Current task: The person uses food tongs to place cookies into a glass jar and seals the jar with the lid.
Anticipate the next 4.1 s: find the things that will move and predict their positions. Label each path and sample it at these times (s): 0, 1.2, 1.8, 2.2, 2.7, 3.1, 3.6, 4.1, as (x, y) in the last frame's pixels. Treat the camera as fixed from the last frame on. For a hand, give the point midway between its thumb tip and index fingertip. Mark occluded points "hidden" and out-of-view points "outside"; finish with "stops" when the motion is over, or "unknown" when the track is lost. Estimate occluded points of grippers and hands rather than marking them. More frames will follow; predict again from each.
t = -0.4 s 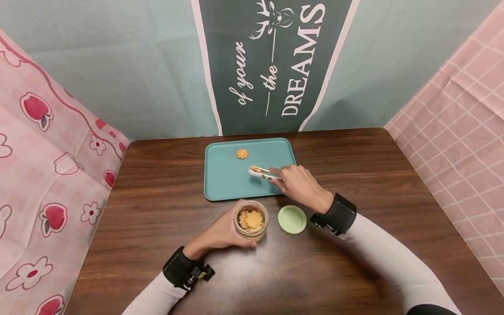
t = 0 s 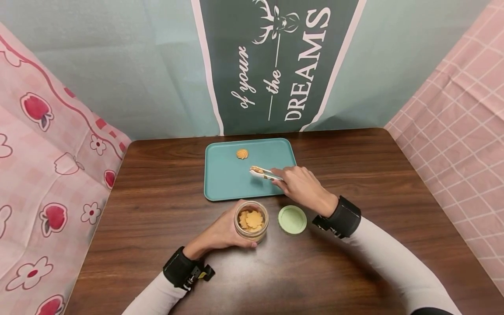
white-tipped metal food tongs: (274, 177) (278, 179) (278, 183) (276, 195) (277, 210) (278, 215) stops
round golden cookie: (257, 170) (260, 173) (259, 178) (256, 189) (255, 206) (256, 212) stops
right hand: (277, 179) (282, 182) (283, 186) (283, 197) (282, 211) (282, 218) stops

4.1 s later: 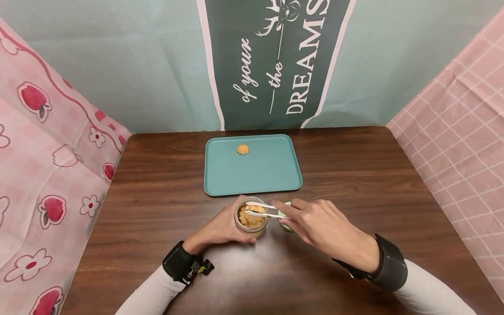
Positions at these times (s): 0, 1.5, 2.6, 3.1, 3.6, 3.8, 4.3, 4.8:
white-tipped metal food tongs: (278, 213) (279, 176) (276, 163) (274, 163) (271, 161) (269, 160) (267, 160) (264, 156)
right hand: (282, 215) (282, 177) (278, 162) (277, 163) (272, 161) (271, 161) (269, 159) (267, 158)

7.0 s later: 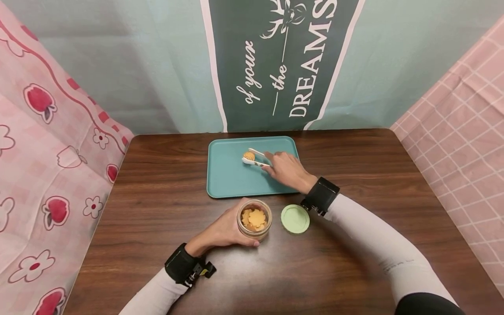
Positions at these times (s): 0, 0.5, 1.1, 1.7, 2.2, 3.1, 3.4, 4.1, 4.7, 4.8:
white-tipped metal food tongs: (265, 160) (267, 163) (271, 170) (274, 177) (277, 185) (285, 216) (286, 218) (298, 201) (308, 187) (310, 184)
round golden cookie: (249, 156) (250, 159) (252, 166) (253, 172) (252, 180) (256, 213) hidden hidden hidden hidden
right hand: (269, 163) (271, 164) (275, 171) (279, 179) (281, 188) (287, 218) (287, 219) (301, 202) (311, 187) (312, 185)

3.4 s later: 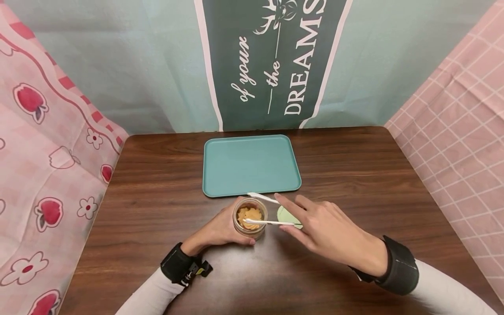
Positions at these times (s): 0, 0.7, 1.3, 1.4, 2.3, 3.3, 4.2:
white-tipped metal food tongs: (281, 213) (292, 195) (303, 182) (305, 179) (306, 181) (309, 188) (310, 189)
right hand: (282, 213) (295, 196) (305, 182) (307, 180) (310, 182) (315, 192) (316, 194)

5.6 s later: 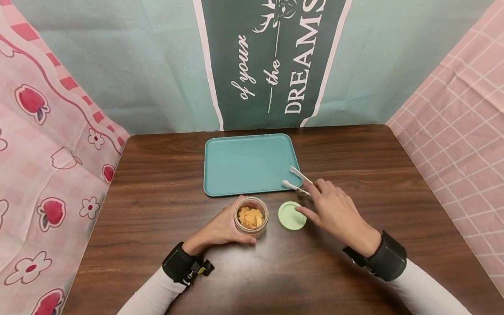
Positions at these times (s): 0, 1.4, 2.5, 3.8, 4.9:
light green jar lid: (292, 215) (291, 216) (289, 203) (257, 213) (249, 215)
right hand: (307, 199) (288, 222) (289, 209) (256, 221) (245, 224)

